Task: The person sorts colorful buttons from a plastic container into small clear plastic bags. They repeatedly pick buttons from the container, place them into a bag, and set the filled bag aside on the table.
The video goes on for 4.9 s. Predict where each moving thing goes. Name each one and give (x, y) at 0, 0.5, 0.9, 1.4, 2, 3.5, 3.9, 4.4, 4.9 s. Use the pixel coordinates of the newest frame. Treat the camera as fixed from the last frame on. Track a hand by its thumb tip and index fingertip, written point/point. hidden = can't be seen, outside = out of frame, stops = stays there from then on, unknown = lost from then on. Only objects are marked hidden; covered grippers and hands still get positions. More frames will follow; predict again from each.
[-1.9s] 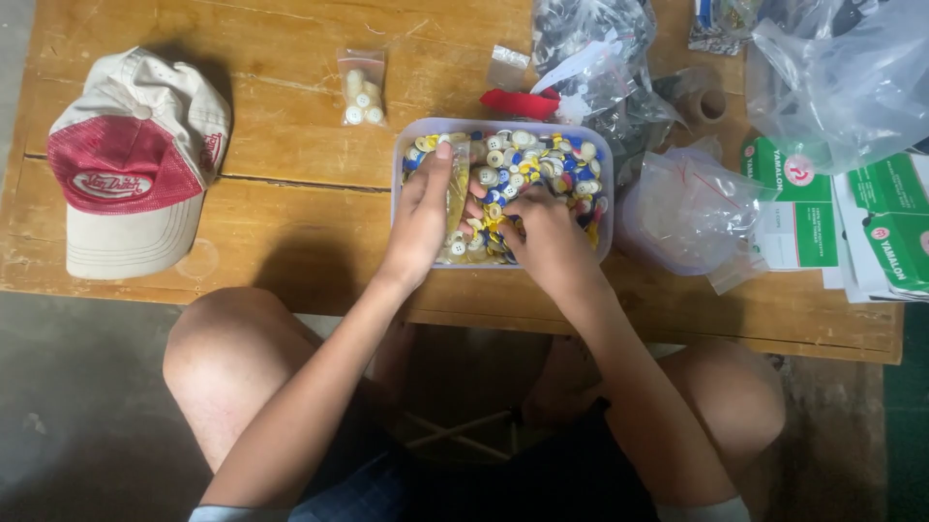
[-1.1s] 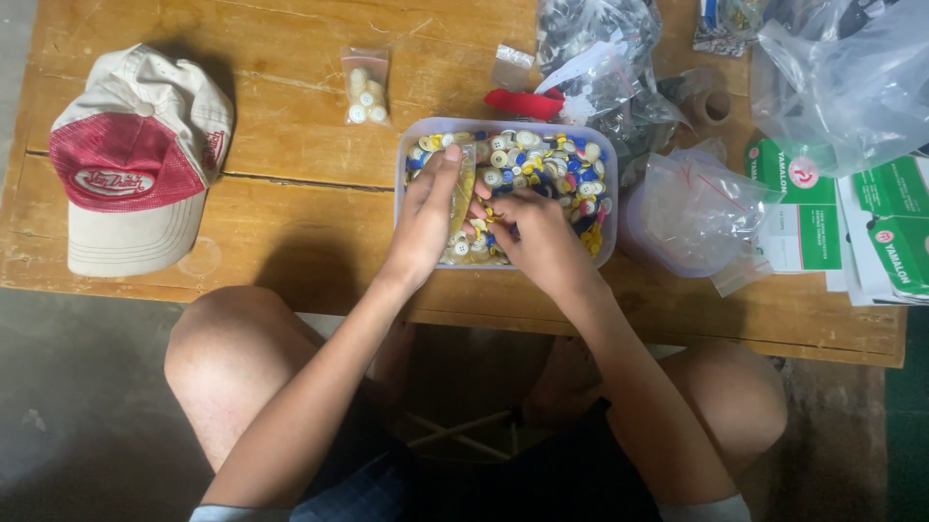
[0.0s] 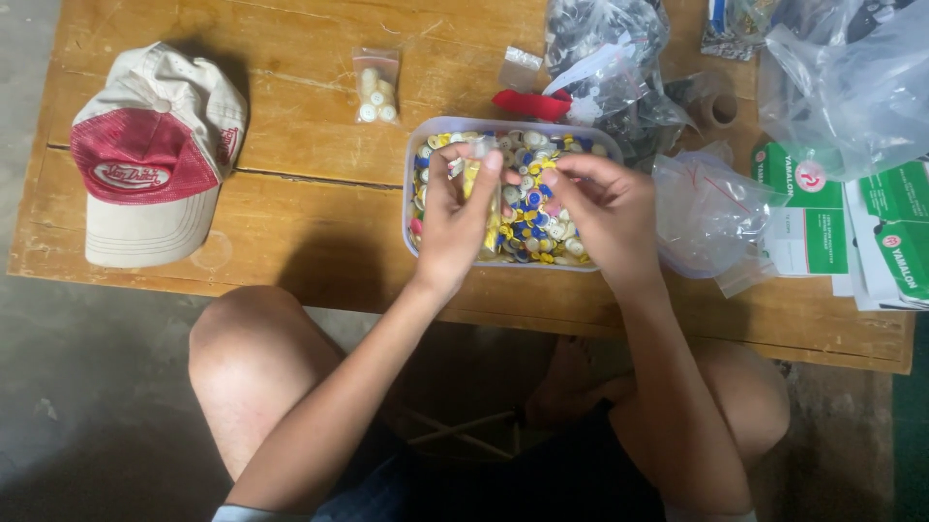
small clear zip bag of yellow buttons: (476, 177) (504, 204) (519, 214) (515, 214) (526, 210) (537, 184) (529, 193) (528, 199) (530, 187)
small yellow button: (549, 165) (566, 155) (569, 153) (553, 170) (556, 172) hidden hidden hidden hidden
left hand: (493, 152)/(486, 143) (523, 173)/(520, 174) (544, 199)/(537, 180) (514, 175)/(529, 179) (526, 184)/(541, 167) (545, 181)/(545, 168) (521, 183)/(526, 177) (510, 174)/(524, 178) (509, 168)/(522, 166)
right hand: (546, 176)/(553, 165) (561, 165)/(568, 153) (566, 161)/(571, 151) (547, 181)/(556, 169) (549, 181)/(556, 168) (548, 179)/(546, 181) (547, 181)/(547, 177) (554, 177)/(551, 174) (564, 171)/(556, 163)

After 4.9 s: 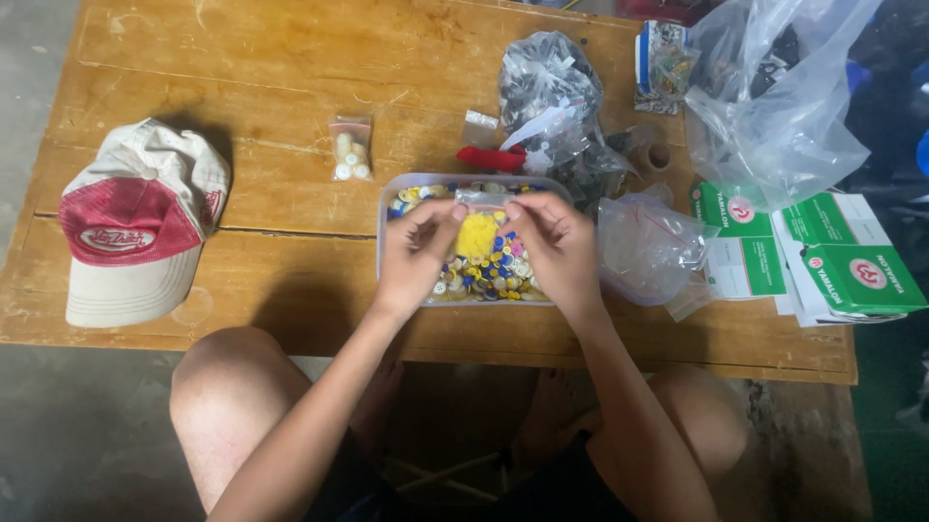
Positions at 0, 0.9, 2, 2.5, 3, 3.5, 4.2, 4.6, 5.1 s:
small clear zip bag of yellow buttons: (479, 226) (383, 154) stops
small clear zip bag for white buttons: hidden hidden hidden (540, 210) (488, 205) (463, 232) (468, 222) (475, 234) (482, 233)
left hand: (462, 211)/(474, 209) (377, 127)/(378, 122) (463, 259)/(464, 227) (503, 219)/(497, 209) (462, 200)/(471, 195) (466, 188)/(475, 199) (457, 179)/(485, 210) (491, 219)/(492, 243) (493, 215)/(490, 248)
right hand: (510, 211)/(504, 205) (487, 245)/(481, 239) (539, 222)/(557, 195) (542, 217)/(547, 210) (483, 240)/(485, 237) (467, 256)/(466, 277) (483, 242)/(492, 223) (486, 241)/(488, 226) (490, 238)/(493, 228)

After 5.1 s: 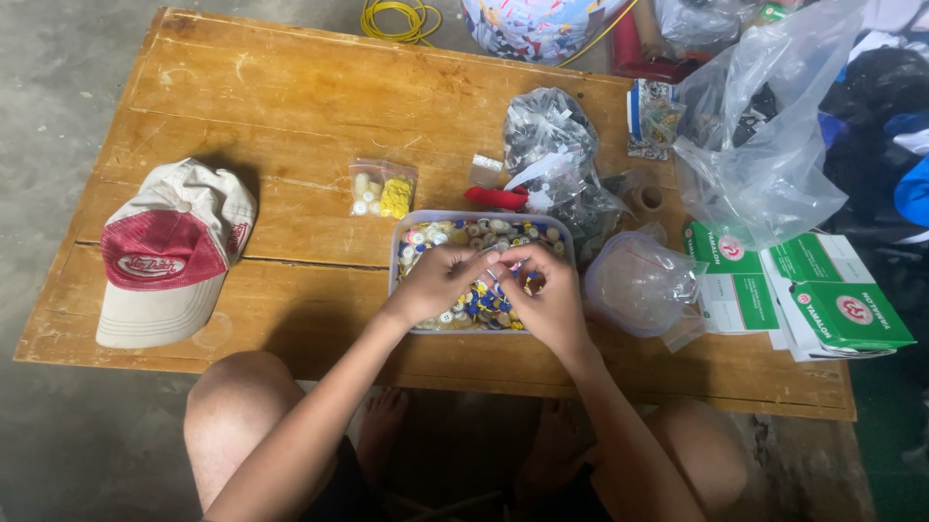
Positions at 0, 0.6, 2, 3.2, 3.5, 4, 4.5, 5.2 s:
small clear zip bag for white buttons: (489, 264) (495, 249) (487, 275) (464, 264) (463, 265) (469, 253) (467, 261) (454, 267)
left hand: (499, 248)/(496, 278) (481, 239)/(478, 233) (499, 281)/(497, 281) (478, 227)/(478, 241) (476, 221)/(480, 239) (494, 271)/(481, 238) (475, 285)/(486, 245) (474, 281)/(461, 261)
right hand: (497, 270)/(499, 260) (525, 255)/(518, 247) (501, 296)/(491, 293) (497, 297)/(498, 271) (493, 281)/(496, 264) (502, 265)/(506, 251) (508, 265)/(511, 245) (466, 297)/(463, 293)

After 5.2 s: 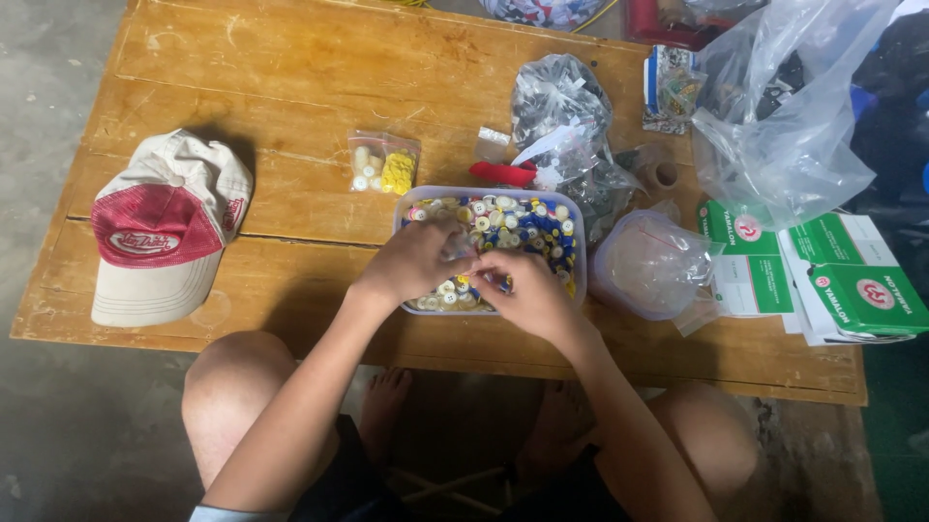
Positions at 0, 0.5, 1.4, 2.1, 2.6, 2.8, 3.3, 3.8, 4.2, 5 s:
small clear zip bag for white buttons: (457, 248) (444, 213) (458, 229) (476, 235) (449, 222) (458, 225) (477, 236) (480, 239) (484, 238) (456, 225)
small white button: hidden hidden (483, 254) (500, 231) hidden hidden hidden hidden hidden hidden
small white button: hidden hidden hidden hidden hidden hidden (517, 231) (501, 241) hidden hidden
left hand: (479, 263)/(465, 241) (458, 199)/(458, 199) (485, 228)/(471, 206) (496, 264)/(492, 213) (447, 176)/(471, 200) (465, 188)/(476, 209) (493, 260)/(498, 210) (500, 263)/(508, 218) (498, 260)/(510, 209) (450, 172)/(467, 200)
right hand: (470, 280)/(466, 274) (491, 271)/(491, 254) (485, 256)/(478, 243) (501, 231)/(499, 220) (494, 288)/(497, 282) (504, 279)/(497, 272) (522, 236)/(520, 219) (503, 243)/(514, 227) (500, 243)/(509, 234) (497, 305)/(499, 289)

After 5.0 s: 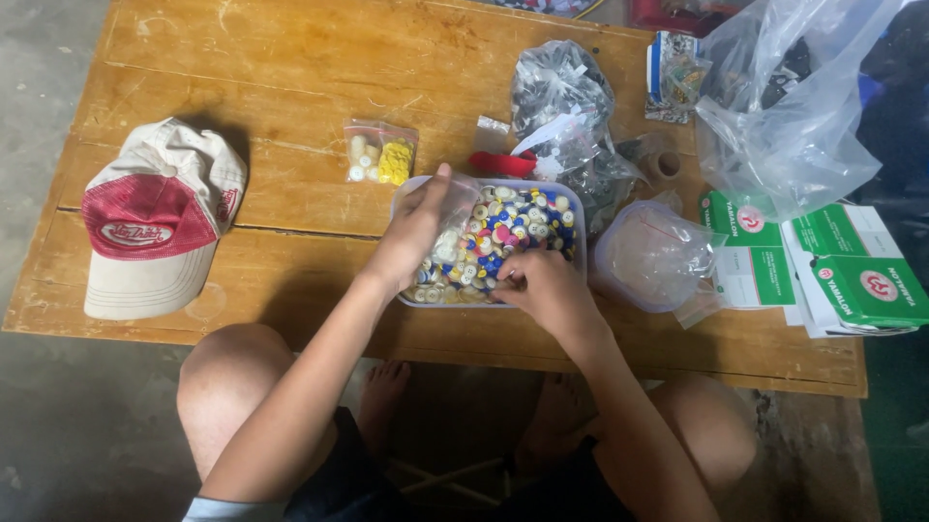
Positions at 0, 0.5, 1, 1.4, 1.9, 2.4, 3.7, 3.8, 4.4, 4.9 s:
small clear zip bag for white buttons: (453, 215) (457, 231) (462, 242) (477, 247) (472, 246) (487, 256) (461, 264) (463, 262) (494, 219) (489, 239)
small white button: hidden hidden (513, 242) (517, 225) (514, 220) (505, 227) hidden hidden hidden hidden
left hand: (446, 161)/(465, 190) (483, 209)/(487, 203) (496, 212)/(477, 208) (500, 261)/(491, 229) (506, 252)/(485, 220) (519, 275)/(503, 250) (506, 288)/(506, 240) (503, 287)/(501, 242) (486, 233)/(489, 225) (503, 270)/(494, 185)
right hand: (496, 295)/(497, 280) (507, 261)/(499, 252) (514, 239)/(509, 234) (523, 224)/(521, 214) (515, 222)/(514, 205) (507, 229)/(510, 212) (468, 270)/(464, 260) (468, 274)/(467, 266) (537, 211)/(529, 211) (488, 242)/(477, 237)

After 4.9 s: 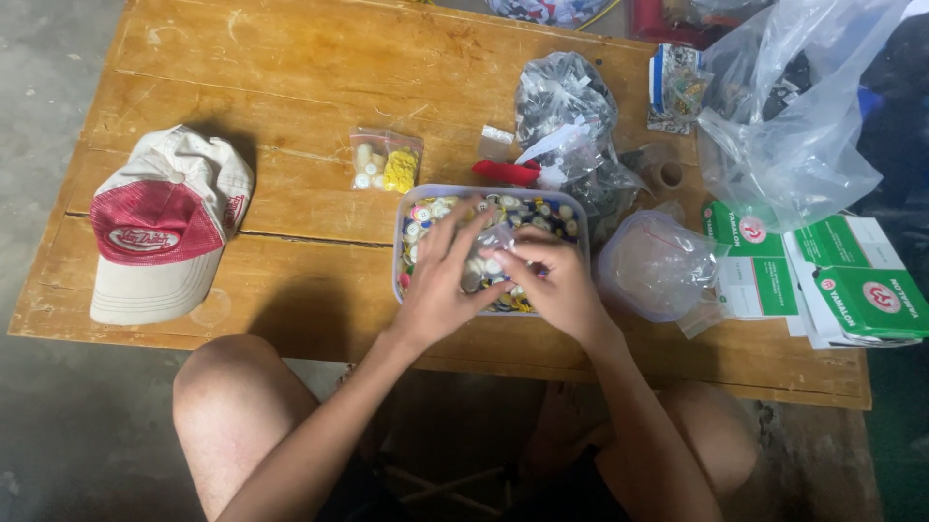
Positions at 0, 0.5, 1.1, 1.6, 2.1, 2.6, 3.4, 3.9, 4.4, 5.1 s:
small clear zip bag for white buttons: (492, 252) (439, 231) (458, 243) (461, 240) (462, 241) (459, 245) (465, 248) (437, 239) (430, 229) (442, 236)
small white button: hidden (487, 255) (489, 252) (494, 248) (496, 242) (501, 236) hidden hidden hidden hidden
left hand: (506, 282)/(498, 198) (448, 222)/(456, 203) (485, 243)/(480, 220) (480, 242)/(475, 225) (484, 240)/(480, 226) (492, 248)/(485, 227) (491, 255)/(485, 223) (420, 204)/(445, 207) (436, 210)/(426, 198) (467, 229)/(443, 198)
right hand: (491, 255)/(480, 250) (488, 272)/(480, 249) (492, 261)/(486, 245) (485, 266)/(487, 244) (489, 259)/(493, 239) (502, 245)/(501, 229) (507, 233)/(494, 216) (502, 262)/(497, 257) (495, 247)/(494, 238) (465, 254)/(457, 244)

